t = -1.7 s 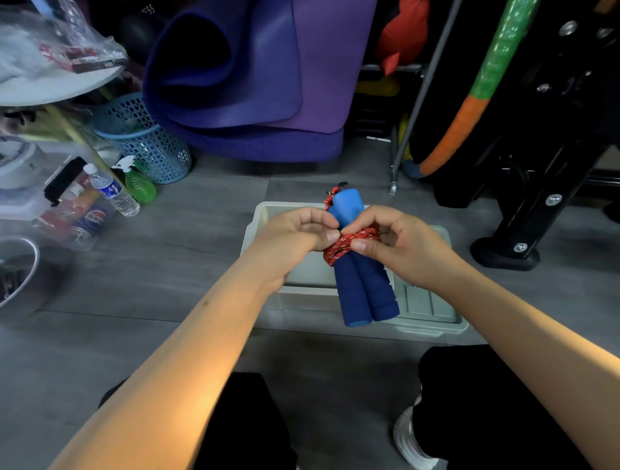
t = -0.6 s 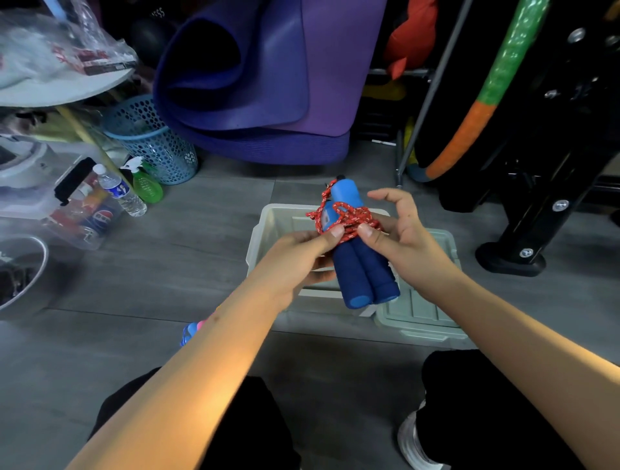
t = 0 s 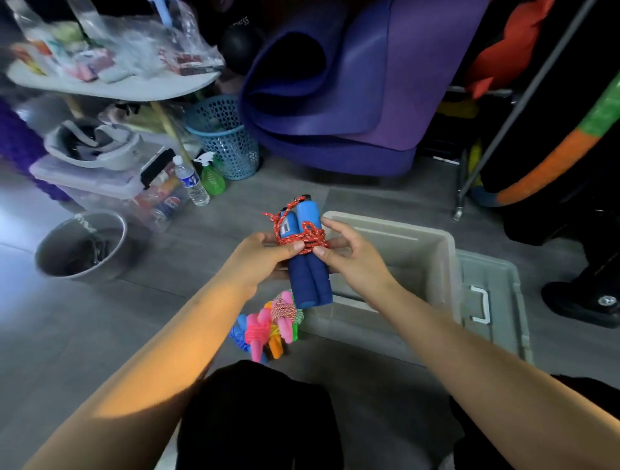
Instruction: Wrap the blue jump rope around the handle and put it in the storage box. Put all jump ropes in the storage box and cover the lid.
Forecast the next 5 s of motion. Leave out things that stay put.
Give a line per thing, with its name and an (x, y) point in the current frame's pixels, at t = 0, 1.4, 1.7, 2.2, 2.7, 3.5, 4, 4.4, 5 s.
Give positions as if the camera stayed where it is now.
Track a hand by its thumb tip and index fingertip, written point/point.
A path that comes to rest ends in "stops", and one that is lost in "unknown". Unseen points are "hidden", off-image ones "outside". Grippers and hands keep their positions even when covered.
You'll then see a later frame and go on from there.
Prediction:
blue foam-handled jump rope with red cord: (305, 248) (291, 284) (360, 256) (356, 283) (364, 282) stops
pink jump rope with pink cord: (257, 332) (257, 290) (327, 252) (338, 273) stops
blue jump rope with blue cord: (239, 333) (239, 333) (239, 333) (239, 333) (239, 333) (238, 326) (238, 326) (268, 267) (386, 278)
pink jump rope with red-white striped cord: (284, 314) (284, 314) (284, 314) (284, 314) (284, 314) (274, 313) (274, 313) (301, 267) (408, 276)
left hand: (303, 245)/(292, 239) (258, 290)/(257, 290) (332, 256)/(325, 259) (338, 274)/(332, 268) (336, 266)/(338, 258) (248, 328)/(233, 331) (248, 326)/(240, 330) (275, 269)/(266, 264) (396, 281)/(388, 279)
right hand: (312, 247)/(317, 218) (295, 285)/(300, 271) (366, 256)/(374, 249) (359, 287)/(362, 284) (352, 263)/(350, 260) (273, 317)/(288, 307) (266, 316)/(276, 306) (294, 269)/(304, 255) (399, 273)/(416, 271)

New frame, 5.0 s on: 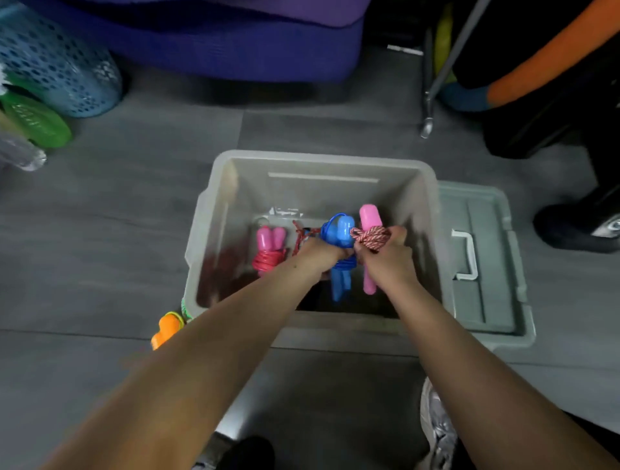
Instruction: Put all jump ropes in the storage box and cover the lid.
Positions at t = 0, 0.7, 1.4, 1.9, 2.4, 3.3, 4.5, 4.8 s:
pink jump rope with red-white striped cord: (372, 240) (375, 256) stops
orange jump rope with yellow cord: (168, 329) (168, 329) (173, 353) (165, 358) (82, 377) (269, 247) (257, 235) (257, 235)
green jump rope with green-white cord: (194, 326) (194, 326) (194, 326) (194, 335) (125, 347) (303, 247) (282, 261) (282, 261)
left hand: (354, 253)/(343, 249) (306, 262)/(312, 247) (162, 365)/(156, 361) (161, 356)/(165, 363) (67, 385)/(82, 368) (270, 244)/(259, 249) (517, 280)/(500, 261) (493, 301)/(469, 280)
right hand: (358, 242)/(383, 233) (326, 260)/(327, 242) (191, 360)/(201, 334) (192, 340)/(211, 331) (94, 373)/(133, 339) (286, 245)/(309, 237) (549, 284)/(540, 277) (526, 320)/(542, 322)

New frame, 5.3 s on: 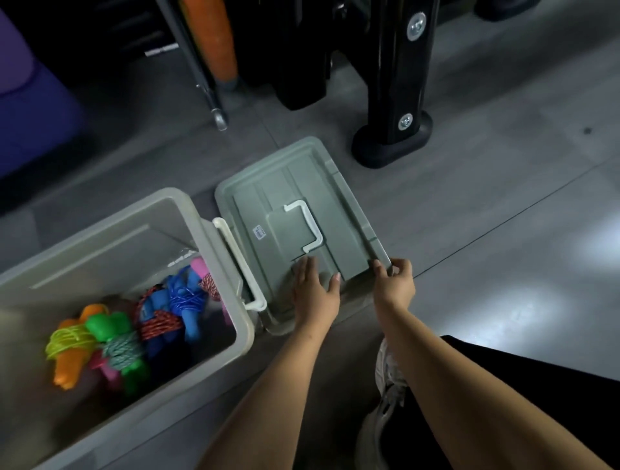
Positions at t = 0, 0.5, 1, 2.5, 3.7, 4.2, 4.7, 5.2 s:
grey-green box lid with white handle: (300, 231) (416, 243) (17, 370) (39, 363) (87, 332) (124, 313) (131, 307) (127, 308)
left hand: (336, 272)/(310, 255) (346, 278)/(308, 241) (131, 396)/(45, 375) (146, 321)/(117, 288) (213, 281)/(181, 249) (87, 334)/(96, 304) (32, 358)/(52, 356) (34, 358)/(35, 377)
right hand: (380, 261)/(388, 264) (513, 286)/(516, 291) (326, 302)/(341, 286) (188, 249)/(204, 215) (251, 220)/(270, 221) (131, 317)/(144, 267) (97, 358)/(110, 303) (97, 357)/(111, 303)

